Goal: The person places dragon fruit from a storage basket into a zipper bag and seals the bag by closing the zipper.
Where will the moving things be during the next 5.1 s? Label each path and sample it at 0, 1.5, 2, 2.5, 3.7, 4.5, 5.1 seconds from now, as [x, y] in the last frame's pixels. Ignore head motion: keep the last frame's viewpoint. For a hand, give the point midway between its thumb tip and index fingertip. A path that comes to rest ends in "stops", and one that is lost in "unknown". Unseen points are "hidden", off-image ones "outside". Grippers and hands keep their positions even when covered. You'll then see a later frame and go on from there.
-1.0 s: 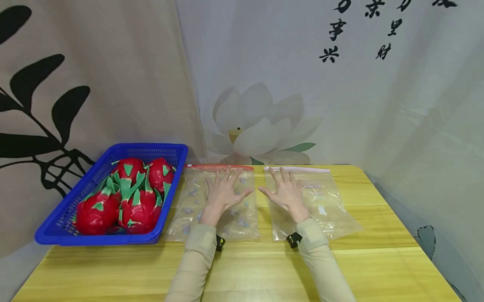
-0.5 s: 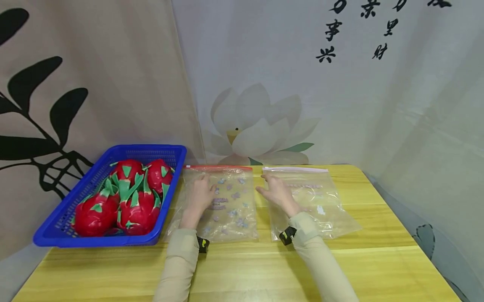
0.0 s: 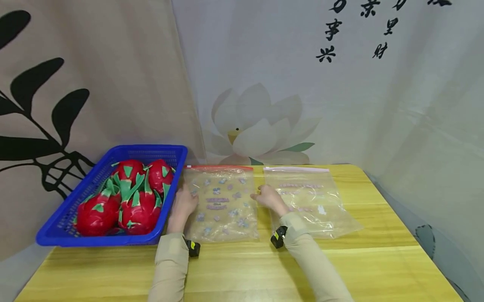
clear bag with red zipper: [219, 204] [227, 196] [232, 192] [240, 196] [241, 199] [242, 185] [247, 158]
left hand: [186, 187] [192, 182] [196, 176] [199, 173] [208, 160] [234, 169] [231, 180]
right hand: [250, 192] [257, 185] [271, 173] [275, 156] [256, 160] [256, 145] [273, 126]

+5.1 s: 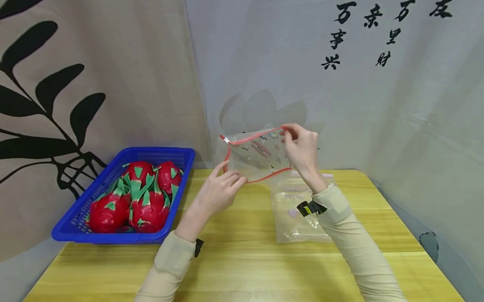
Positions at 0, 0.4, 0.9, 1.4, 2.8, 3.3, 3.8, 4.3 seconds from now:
clear bag with red zipper: [254, 159] [254, 161] [250, 166] [248, 165] [241, 164] [239, 164] [238, 168] [239, 169]
left hand: [238, 181] [233, 183] [220, 165] [219, 164] [202, 163] [202, 159] [203, 160] [165, 178]
right hand: [280, 129] [277, 136] [266, 142] [259, 143] [258, 141] [253, 142] [248, 143] [249, 143]

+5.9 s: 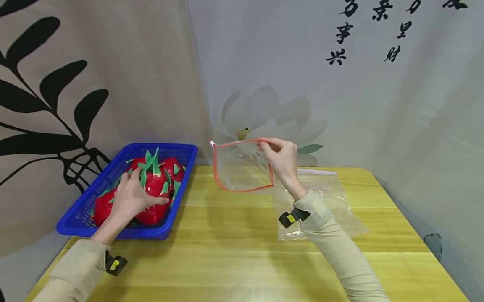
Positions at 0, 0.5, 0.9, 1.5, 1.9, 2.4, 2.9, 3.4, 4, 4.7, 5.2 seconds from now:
clear bag with red zipper: [244, 167] [238, 163] [238, 163] [235, 163] [237, 163] [244, 168] [246, 169] [246, 171] [244, 173] [244, 172] [239, 170]
red dragon fruit: [153, 195] [157, 181] [170, 180] [184, 182] [187, 169] [202, 154] [211, 158] [215, 157] [225, 163] [228, 167] [228, 172]
left hand: [150, 183] [155, 170] [165, 167] [178, 169] [179, 158] [192, 148] [204, 151] [212, 155] [222, 163] [225, 169] [225, 171]
right hand: [255, 141] [249, 137] [250, 137] [246, 137] [245, 138] [241, 139] [243, 138] [241, 139] [243, 138] [246, 138] [248, 136]

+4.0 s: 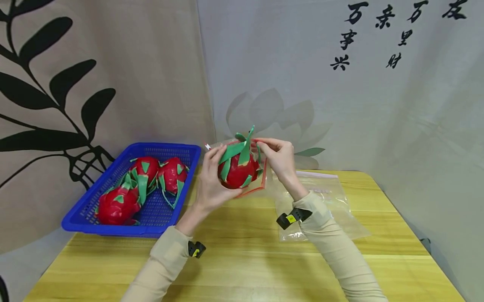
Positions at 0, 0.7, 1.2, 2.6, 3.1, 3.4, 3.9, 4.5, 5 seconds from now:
clear bag with red zipper: [253, 176] [253, 175] [248, 174] [244, 182] [244, 186] [244, 180] [242, 184] stops
red dragon fruit: [238, 166] [240, 170] [240, 175] [242, 193] [242, 201] [240, 197] [240, 200] stops
left hand: [231, 166] [234, 173] [234, 174] [213, 165] [209, 160] [210, 157] [207, 161] [212, 155] [205, 147]
right hand: [252, 141] [255, 141] [256, 140] [264, 135] [269, 140] [270, 136] [265, 140] [265, 144] [273, 155]

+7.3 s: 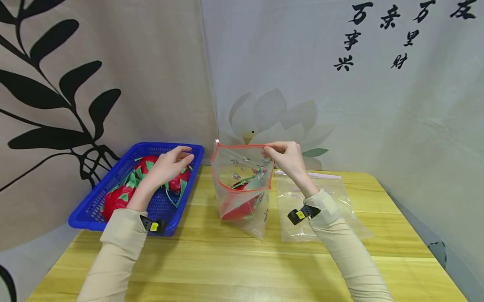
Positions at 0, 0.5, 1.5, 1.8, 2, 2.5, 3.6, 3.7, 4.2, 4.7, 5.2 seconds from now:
red dragon fruit: [119, 202] [119, 202] [128, 196] [135, 187] [142, 180] [160, 159] [214, 144] [221, 143] [230, 156] [233, 162] [236, 166]
left hand: [188, 152] [136, 180] [130, 183] [134, 174] [138, 167] [152, 146] [205, 131] [213, 131] [227, 148] [232, 158] [236, 159]

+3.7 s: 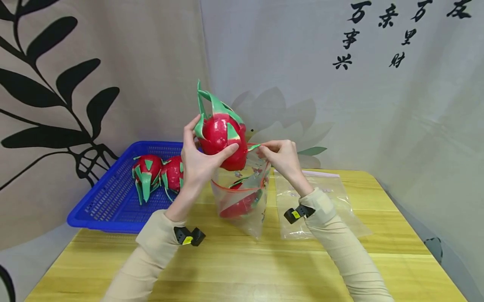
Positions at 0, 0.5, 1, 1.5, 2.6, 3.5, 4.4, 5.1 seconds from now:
clear bag with red zipper: [241, 189] [243, 193] [245, 193] [245, 192] [245, 183] [245, 183] [240, 179] [242, 177]
red dragon fruit: [223, 139] [231, 153] [234, 159] [237, 163] [237, 176] [242, 180] [241, 175] [244, 170]
left hand: [213, 129] [226, 146] [232, 157] [236, 157] [211, 160] [218, 145] [208, 146] [200, 144]
right hand: [254, 147] [256, 146] [258, 145] [258, 144] [261, 144] [259, 146] [260, 167] [275, 155]

